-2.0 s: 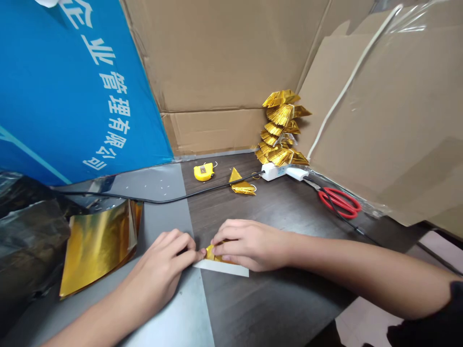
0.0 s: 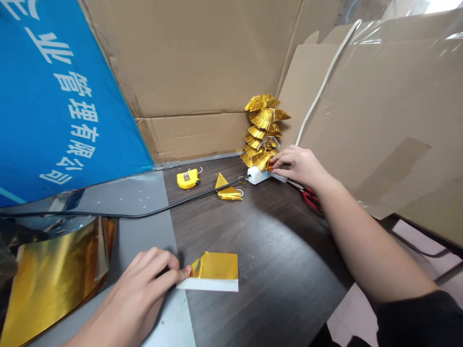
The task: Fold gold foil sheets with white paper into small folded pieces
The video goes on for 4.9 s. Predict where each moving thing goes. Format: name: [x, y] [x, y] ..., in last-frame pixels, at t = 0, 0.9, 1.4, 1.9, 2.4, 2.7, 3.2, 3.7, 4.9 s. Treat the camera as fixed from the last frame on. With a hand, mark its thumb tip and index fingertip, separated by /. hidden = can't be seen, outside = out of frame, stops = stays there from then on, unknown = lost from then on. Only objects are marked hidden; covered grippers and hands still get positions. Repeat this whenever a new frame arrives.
right hand: [272, 169]/[275, 171] [272, 175]/[269, 172] [272, 172]/[270, 170] [233, 198]/[232, 195] [237, 191]/[235, 194] [238, 187]/[235, 190] [241, 185]/[236, 186] [242, 183]/[236, 184] [230, 212]/[226, 205]

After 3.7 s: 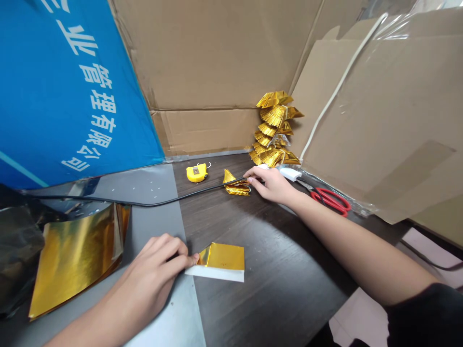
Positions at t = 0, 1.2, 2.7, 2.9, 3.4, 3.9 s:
left hand: [179, 260]/[196, 265] [184, 261]/[198, 258] [195, 279]/[201, 259] [195, 280]/[200, 258] [192, 270]/[199, 261] [191, 272]/[199, 261]
right hand: [250, 179]/[245, 180] [239, 206]/[234, 199] [222, 253]/[215, 258] [222, 255]/[214, 258] stops

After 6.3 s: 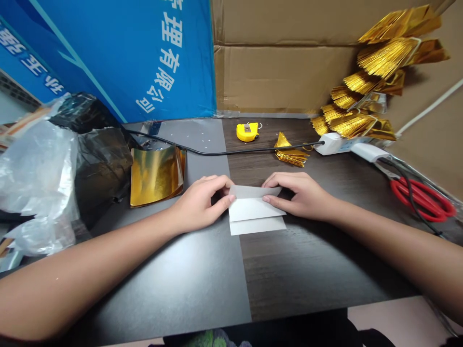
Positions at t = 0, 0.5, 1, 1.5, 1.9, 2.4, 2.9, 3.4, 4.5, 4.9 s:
gold foil sheet folded with white paper: [255, 209] [254, 211] [255, 211] [254, 211] [256, 212] [258, 215] [258, 214] [254, 196] [257, 198] [258, 201]
left hand: [234, 196]/[232, 198] [227, 198]/[235, 203] [223, 199]/[234, 206] [235, 209]/[235, 205] [239, 211]/[240, 203] [240, 211]/[241, 201] [238, 210]/[244, 195] [236, 197]/[230, 197] [231, 200]/[233, 201] [229, 199]/[233, 202]
right hand: [264, 197]/[265, 195] [267, 200]/[253, 204] [279, 211]/[253, 209] [263, 214]/[252, 205] [265, 216]/[253, 202] [267, 223]/[274, 209] [268, 224]/[278, 216] [264, 204]/[269, 198] [266, 199]/[269, 199] [273, 195]/[272, 202]

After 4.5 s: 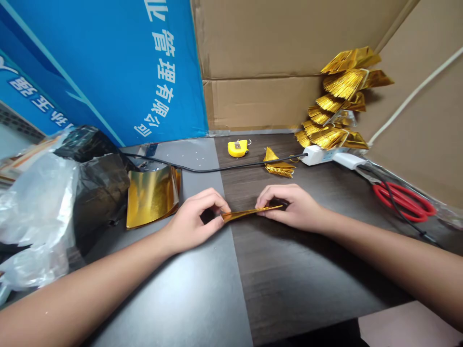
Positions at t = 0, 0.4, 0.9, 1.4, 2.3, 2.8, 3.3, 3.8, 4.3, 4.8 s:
gold foil sheet folded with white paper: [250, 212] [251, 215] [252, 215] [251, 214] [245, 207] [245, 210] [243, 210] [245, 222] [246, 225] [246, 226]
left hand: [225, 215]/[228, 216] [223, 215]/[227, 217] [224, 216]/[228, 215] [224, 214]/[229, 212] [226, 206]/[223, 211] [227, 211]/[226, 210] [225, 213]/[230, 201] [225, 212]/[232, 200] [228, 216]/[232, 212] [229, 219]/[235, 218]
right hand: [259, 212]/[261, 212] [264, 208]/[263, 214] [265, 206]/[265, 213] [263, 206]/[263, 212] [258, 214]/[258, 205] [256, 212]/[258, 210] [254, 212]/[245, 200] [253, 223]/[246, 222] [252, 226]/[238, 219] [252, 229]/[236, 221]

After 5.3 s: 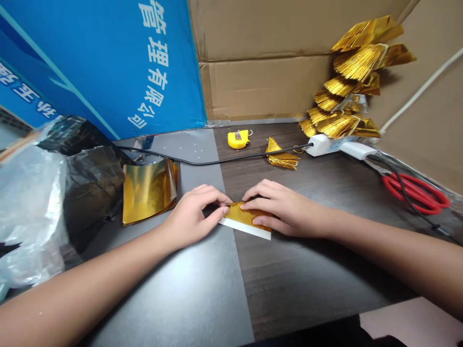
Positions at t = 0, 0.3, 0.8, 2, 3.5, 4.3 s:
left hand: [226, 207]/[231, 207] [228, 206]/[232, 205] [229, 228]/[238, 232] [228, 203]/[229, 200] [225, 216]/[233, 214] [215, 217]/[220, 225]
right hand: [253, 220]/[242, 211] [253, 214]/[243, 198] [261, 215]/[254, 219] [251, 214]/[242, 202] [253, 220]/[232, 218] [253, 223]/[227, 222]

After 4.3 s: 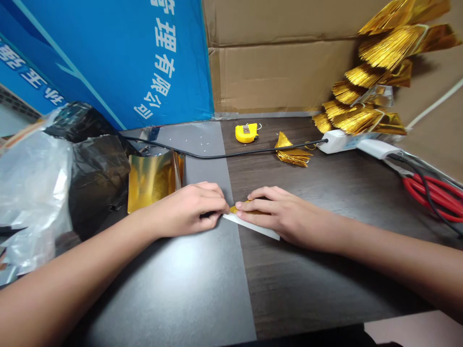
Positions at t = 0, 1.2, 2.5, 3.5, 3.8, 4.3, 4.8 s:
gold foil sheet folded with white paper: [250, 221] [252, 221] [256, 236] [248, 236] [250, 238] [255, 259] [256, 272]
left hand: [219, 212]/[224, 220] [229, 214]/[233, 213] [227, 216]/[234, 214] [241, 273]/[252, 248] [258, 309]/[238, 265] outside/[245, 325] outside/[253, 336]
right hand: [259, 220]/[232, 217] [260, 219]/[236, 214] [261, 238]/[239, 225] [263, 235]/[245, 223] [263, 232]/[248, 227] [266, 268]/[267, 259] [271, 286]/[265, 271]

